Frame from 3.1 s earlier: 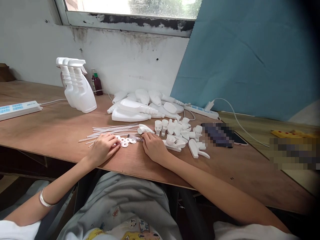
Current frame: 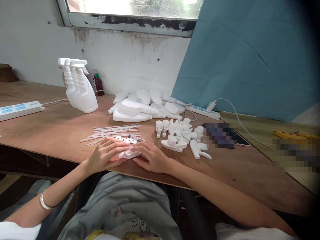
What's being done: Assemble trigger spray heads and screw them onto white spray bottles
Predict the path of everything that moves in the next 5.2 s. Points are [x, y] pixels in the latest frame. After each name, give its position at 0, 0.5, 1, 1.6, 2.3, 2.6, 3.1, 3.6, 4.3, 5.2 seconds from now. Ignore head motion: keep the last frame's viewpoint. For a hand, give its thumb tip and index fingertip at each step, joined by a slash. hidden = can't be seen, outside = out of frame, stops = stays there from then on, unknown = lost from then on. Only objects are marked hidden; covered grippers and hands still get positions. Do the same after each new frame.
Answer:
left hand: [124, 157]/[129, 150] [126, 161]/[129, 153] [126, 160]/[127, 156] [126, 160]/[128, 155] [126, 160]/[128, 156] [126, 160]/[127, 157] [127, 160]/[125, 158] [127, 160]/[129, 156] stops
right hand: [136, 159]/[131, 152] [135, 159]/[131, 158] [136, 159]/[130, 156] [136, 161]/[131, 158] [136, 162]/[132, 161] [135, 163]/[133, 162] [133, 160]/[132, 159] [134, 161]/[132, 158] [134, 161]/[133, 157] [134, 160]/[134, 154]

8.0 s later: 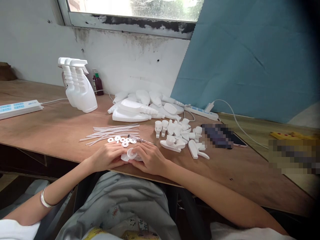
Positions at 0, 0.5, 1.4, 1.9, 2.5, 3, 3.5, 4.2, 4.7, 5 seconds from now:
white trigger spray head: [129, 156] [131, 153] [131, 152] [131, 152] [131, 153] [132, 154] [132, 154] [132, 154] stops
thin white dip tube: hidden hidden [85, 101] [99, 114] [100, 117] [101, 112] [106, 110] [95, 114] [117, 111] [122, 107]
left hand: [127, 160]/[127, 157] [106, 139]/[102, 139] [125, 134]/[123, 134] [128, 142]/[126, 141] [128, 144]/[128, 144] [130, 146]/[131, 145] [133, 143]/[132, 146] [134, 145]/[126, 154] [138, 148]/[127, 154] [138, 145]/[133, 150]
right hand: [130, 161]/[133, 155] [133, 157]/[133, 151] [134, 157]/[132, 152] [133, 157]/[133, 148] [132, 160]/[134, 148] [132, 159]/[132, 148] [132, 160]/[132, 148] [132, 160]/[132, 148] [132, 159]/[135, 153] [132, 157]/[137, 152]

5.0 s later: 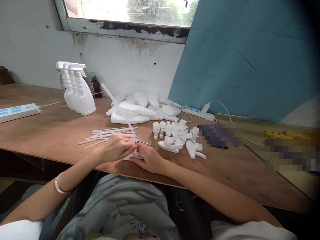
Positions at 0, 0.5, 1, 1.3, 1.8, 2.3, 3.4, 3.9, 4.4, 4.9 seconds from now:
white trigger spray head: [133, 155] [132, 155] [132, 155] [131, 155] [132, 156] [132, 153] [116, 136] [108, 129] [93, 123] [94, 124]
thin white dip tube: [121, 110] [117, 111] [110, 114] [110, 111] [115, 115] [128, 107] [136, 103] [139, 100] [129, 103] [133, 108]
white plastic bottle: [134, 109] [134, 109] [134, 109] [134, 109] [134, 109] [134, 109] [134, 109] [129, 109] [176, 74] [186, 84]
left hand: [136, 146]/[131, 151] [133, 145]/[127, 151] [132, 146]/[128, 154] [135, 163]/[132, 150] [136, 159]/[131, 158] [134, 155]/[131, 152] unknown
right hand: [131, 159]/[136, 154] [130, 159]/[133, 152] [131, 159]/[132, 151] [133, 160]/[131, 148] [134, 152]/[134, 154] [133, 156]/[132, 148] [149, 113]/[145, 106] [144, 115]/[140, 109] [160, 86]/[162, 86] [170, 82]/[170, 83]

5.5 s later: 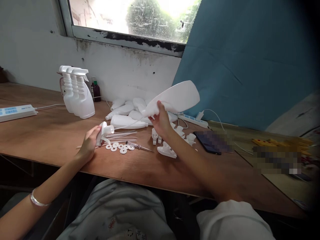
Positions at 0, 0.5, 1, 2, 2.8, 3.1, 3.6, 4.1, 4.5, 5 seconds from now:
white trigger spray head: [103, 133] [118, 145] [118, 148] [118, 149] [118, 149] [118, 150] [118, 150] [118, 148] [118, 150] [119, 155]
white plastic bottle: [174, 100] [163, 132] [164, 135] [167, 145] [165, 144] [165, 144] [166, 145] [166, 144] [166, 144] [163, 139]
left hand: [103, 127]/[103, 133] [120, 138]/[123, 146] [124, 141]/[126, 147] [124, 141]/[126, 145] [126, 146]/[125, 143] [125, 143]/[125, 144] [128, 149]/[126, 143] [126, 152]/[126, 144] [127, 147]/[126, 144] [129, 153]/[125, 146]
right hand: [158, 102]/[156, 103] [140, 141]/[139, 140] [142, 144]/[140, 142] [136, 153]/[135, 145] [136, 152]/[134, 143] [137, 152]/[134, 144] [137, 152]/[133, 145] [136, 153]/[133, 145] [137, 153]/[133, 144] [136, 152]/[136, 153]

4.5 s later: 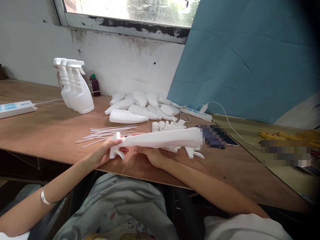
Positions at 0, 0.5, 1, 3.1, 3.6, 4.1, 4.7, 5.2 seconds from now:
white trigger spray head: [116, 145] [117, 150] [118, 152] [62, 169] [61, 169] [61, 170] outside [26, 103]
white plastic bottle: [165, 139] [162, 133] [161, 131] [131, 145] [121, 151] [122, 149] [87, 143] [89, 145]
left hand: [125, 141]/[125, 138] [127, 148]/[124, 141] [127, 149]/[125, 140] [100, 152]/[88, 122] unknown
right hand: [135, 148]/[132, 138] [135, 147]/[135, 148] [135, 147]/[137, 150] [125, 147]/[112, 160] [117, 150]/[96, 167] unknown

